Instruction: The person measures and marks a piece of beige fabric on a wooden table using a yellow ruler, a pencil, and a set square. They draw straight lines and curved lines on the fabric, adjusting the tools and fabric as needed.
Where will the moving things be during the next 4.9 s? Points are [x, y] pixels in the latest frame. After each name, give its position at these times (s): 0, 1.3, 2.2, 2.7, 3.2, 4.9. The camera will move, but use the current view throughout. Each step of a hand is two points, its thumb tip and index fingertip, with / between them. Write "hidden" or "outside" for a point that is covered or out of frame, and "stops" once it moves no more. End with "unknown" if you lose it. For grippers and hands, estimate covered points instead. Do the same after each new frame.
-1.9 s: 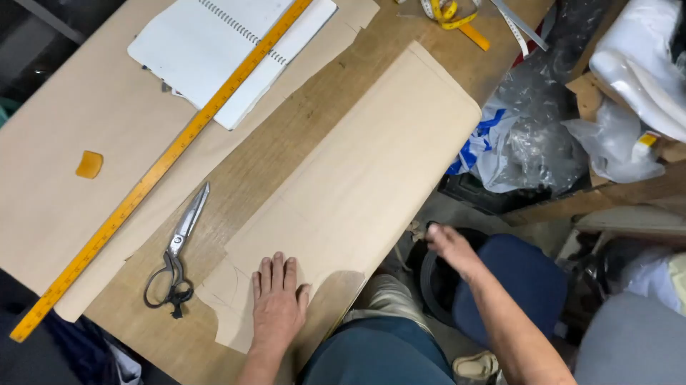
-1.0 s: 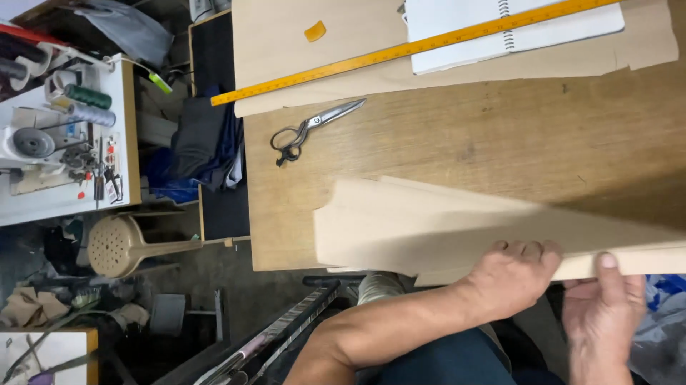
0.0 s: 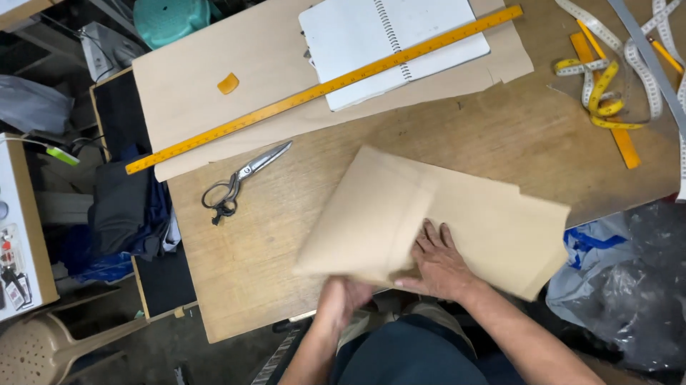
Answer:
beige pattern piece: [439, 225] [426, 209] [414, 205] [417, 181] [416, 182] [399, 192]
black-handled tailor's scissors: [240, 176] [240, 176] [210, 181] [300, 237] [338, 268] [414, 189]
left hand: [346, 261]/[368, 264] [260, 231]/[254, 218] [216, 195]/[206, 192] [302, 261]/[295, 243] [335, 289]/[330, 267] unknown
right hand: [395, 282]/[412, 245] [408, 220]/[409, 204] [366, 193]/[380, 155] [353, 171]/[365, 140] [352, 168]/[364, 146] [641, 79]/[645, 83]

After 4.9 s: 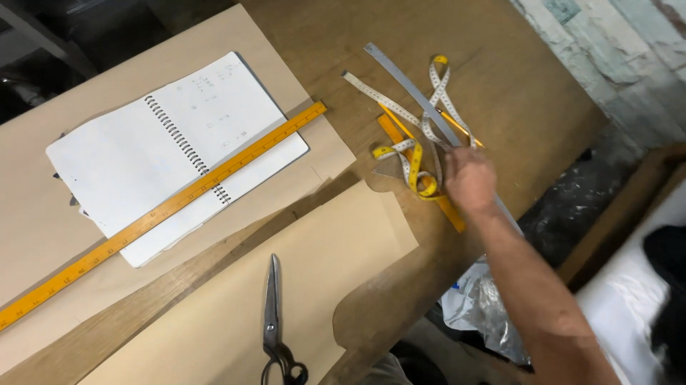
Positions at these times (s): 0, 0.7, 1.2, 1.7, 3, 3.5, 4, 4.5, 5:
yellow pencil with eraser: [461, 128] [461, 108] [392, 104] [285, 177] outside outside outside outside outside
yellow and white tape measure: [418, 155] [418, 155] [416, 156] [255, 163] [168, 366] outside outside stops
right hand: [443, 158]/[448, 160] [469, 128]/[470, 121] [400, 113]/[406, 114] [282, 181]/[270, 167] outside outside outside outside outside

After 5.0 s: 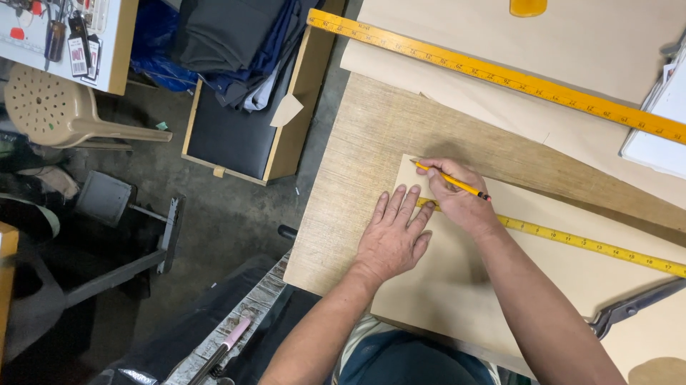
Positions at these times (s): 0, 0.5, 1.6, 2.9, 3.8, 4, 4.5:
yellow pencil with eraser: [451, 180] [467, 225] [507, 218] [511, 195] [555, 234] [554, 231] [626, 255]
yellow and white tape measure: [557, 237] [566, 240] [589, 227] [586, 222] [555, 210] [549, 207] [614, 229]
left hand: [430, 235]/[432, 203] [431, 235]/[434, 205] [438, 196]/[428, 167] [437, 196]/[425, 167] [441, 196]/[436, 167] [442, 195]/[436, 166] [436, 196]/[432, 168]
right hand: [430, 174]/[420, 164] [454, 211]/[448, 193] [511, 204]/[498, 191] [490, 186]/[478, 176] [550, 220]/[555, 202] [551, 224]/[552, 201] [622, 250]/[631, 222]

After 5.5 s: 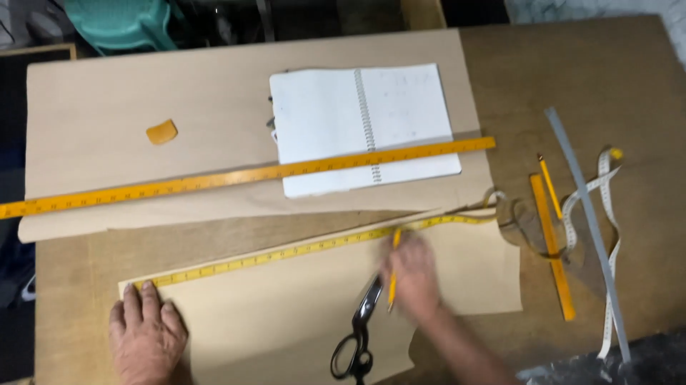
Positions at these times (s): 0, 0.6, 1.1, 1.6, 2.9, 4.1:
black-handled tailor's scissors: [363, 315] [411, 297] [435, 294] stops
yellow pencil with eraser: [394, 267] [413, 302] [393, 268] [421, 257] [465, 231] [440, 240]
yellow and white tape measure: [354, 237] [362, 238] [370, 235] [363, 238] [365, 240] [355, 243]
right hand: [380, 262]/[389, 249] [389, 301]/[402, 265] [381, 263]/[381, 240] [405, 240]/[396, 223] [435, 224]/[429, 223] [413, 235]/[406, 230]

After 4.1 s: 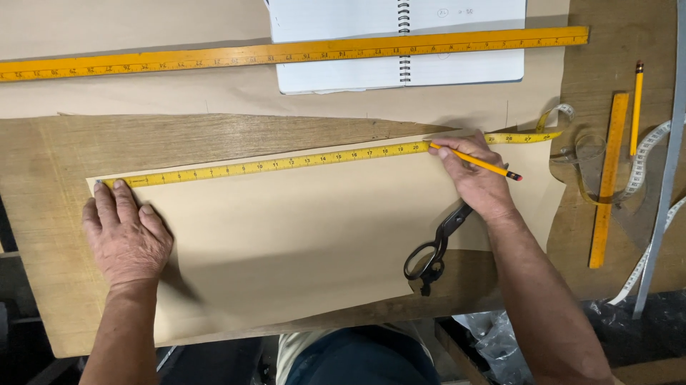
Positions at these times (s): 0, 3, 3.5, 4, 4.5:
yellow pencil with eraser: [475, 161] outside outside [572, 183] [574, 208]
yellow and white tape measure: [364, 154] [563, 190] [612, 167] [667, 141] [667, 141]
left hand: [143, 205]/[116, 181] [252, 243]/[244, 220] [272, 210]/[251, 179] [286, 206]/[266, 175] [290, 188]/[265, 162]
right hand: [440, 151]/[432, 144] outside unknown

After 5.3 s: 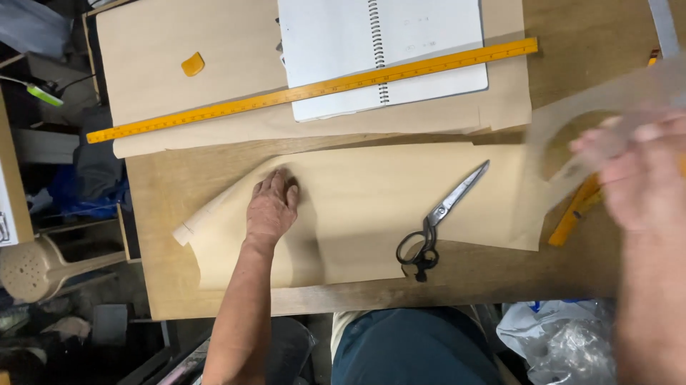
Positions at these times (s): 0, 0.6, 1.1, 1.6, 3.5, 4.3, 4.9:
beige pattern piece: [359, 214] [359, 214] [368, 219] [382, 209] [349, 220] stops
black-handled tailor's scissors: [436, 217] [436, 217] [476, 209] [491, 216] stops
yellow pencil with eraser: [680, 166] [377, 229] [468, 201] [392, 220] [410, 198] [326, 211] [497, 231]
clear plastic set square: [584, 139] [341, 199] [355, 198] [349, 198] [339, 207] [344, 206] [383, 201]
left hand: [293, 188]/[282, 172] [267, 191]/[270, 176] [308, 214]/[309, 189] [245, 196]/[226, 178] [211, 208]/[194, 188] [239, 242]/[238, 222] [402, 221]/[372, 184]
right hand: [639, 137]/[631, 119] [369, 220]/[376, 219] [460, 207]/[475, 181] [380, 223]/[382, 193] [368, 211]/[370, 193] [325, 218]/[329, 211] [482, 219]/[494, 200]

